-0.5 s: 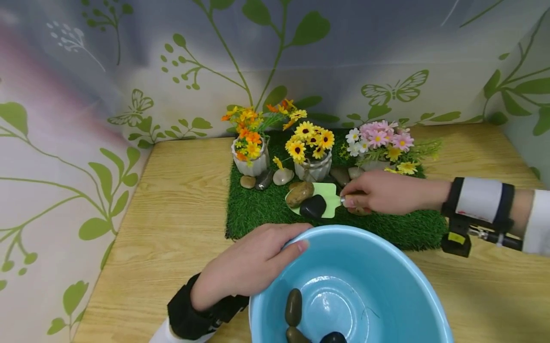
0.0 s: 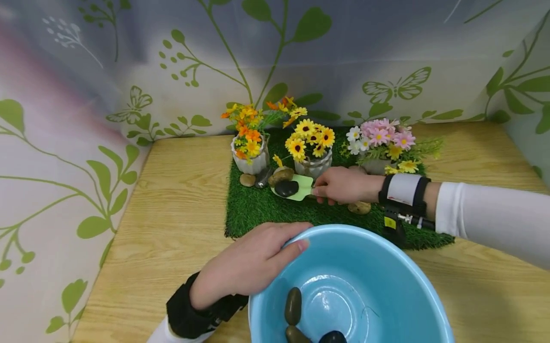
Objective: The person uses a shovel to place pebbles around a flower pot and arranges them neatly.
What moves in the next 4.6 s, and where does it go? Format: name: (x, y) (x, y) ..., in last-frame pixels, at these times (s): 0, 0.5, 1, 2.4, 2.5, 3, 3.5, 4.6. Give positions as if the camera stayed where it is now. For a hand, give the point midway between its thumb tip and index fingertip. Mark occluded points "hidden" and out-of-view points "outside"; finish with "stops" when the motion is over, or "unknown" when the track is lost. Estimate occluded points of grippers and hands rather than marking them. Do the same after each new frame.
light green shovel with wooden handle: (301, 188) (296, 183) (314, 185) (309, 267) (307, 266) (298, 277) (320, 329) (341, 331)
tan oval pebble: (281, 175) (279, 161) stops
smooth black pebble: (286, 188) (280, 174) (279, 188) stops
right hand: (314, 196) (310, 192) (331, 193) (338, 265) (335, 269) (328, 279) (329, 301) (364, 305)

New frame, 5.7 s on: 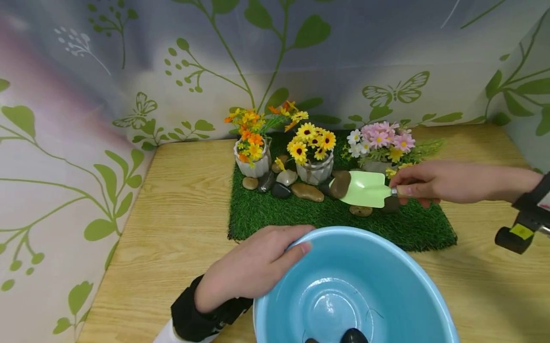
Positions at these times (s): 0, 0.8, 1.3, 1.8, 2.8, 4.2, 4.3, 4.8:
light green shovel with wooden handle: (365, 189) (379, 180) (379, 228) (330, 288) (328, 328) (355, 290) (364, 272) (396, 196)
olive-brown oblong pebble: (339, 185) (344, 161) stops
long brown pebble: (312, 340) (312, 340) (312, 340) (312, 340) hidden (324, 314) (334, 293) (373, 196)
right hand: (388, 190) (397, 183) (413, 211) (359, 269) (338, 299) (389, 269) (397, 250) (421, 195)

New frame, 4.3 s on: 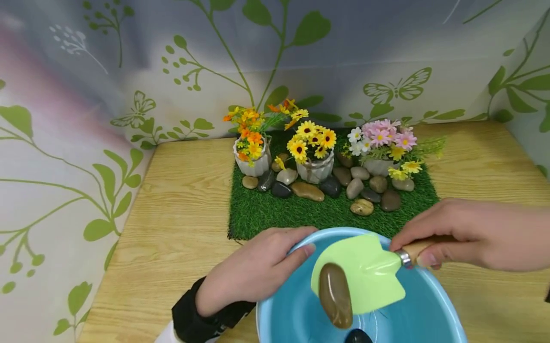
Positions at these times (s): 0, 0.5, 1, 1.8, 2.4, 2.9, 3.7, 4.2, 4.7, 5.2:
light green shovel with wooden handle: (365, 272) (398, 195) (399, 200) (406, 211) (354, 280) (339, 316) (362, 328) (361, 336) (356, 337) (358, 314)
blue plastic basin: (360, 308) (360, 308) (360, 307) (360, 308) (360, 309) (361, 310) (369, 311) stops
long brown pebble: (335, 295) (374, 195) (373, 190) stops
smooth black pebble: (358, 337) (358, 337) (358, 337) (358, 337) (358, 337) (358, 337) outside outside outside (333, 339)
left hand: (320, 235) (320, 238) (320, 238) (320, 237) (320, 237) (320, 241) (319, 248) stops
right hand: (399, 250) (423, 193) (417, 205) (439, 198) (380, 259) (343, 294) (348, 297) (353, 310) (362, 310) (384, 280)

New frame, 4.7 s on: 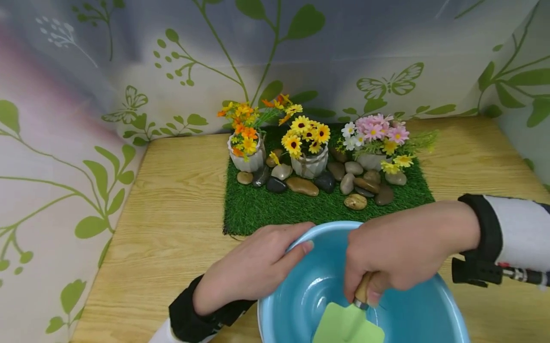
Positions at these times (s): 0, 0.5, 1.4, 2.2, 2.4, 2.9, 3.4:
light green shovel with wooden handle: (349, 327) (351, 305) (363, 181) (372, 179) (381, 187) (426, 206) (467, 229)
smooth black pebble: (346, 331) (324, 327) (340, 181) (336, 169) stops
right hand: (355, 301) (376, 271) (384, 176) (390, 181) (401, 188) (450, 206) (484, 243)

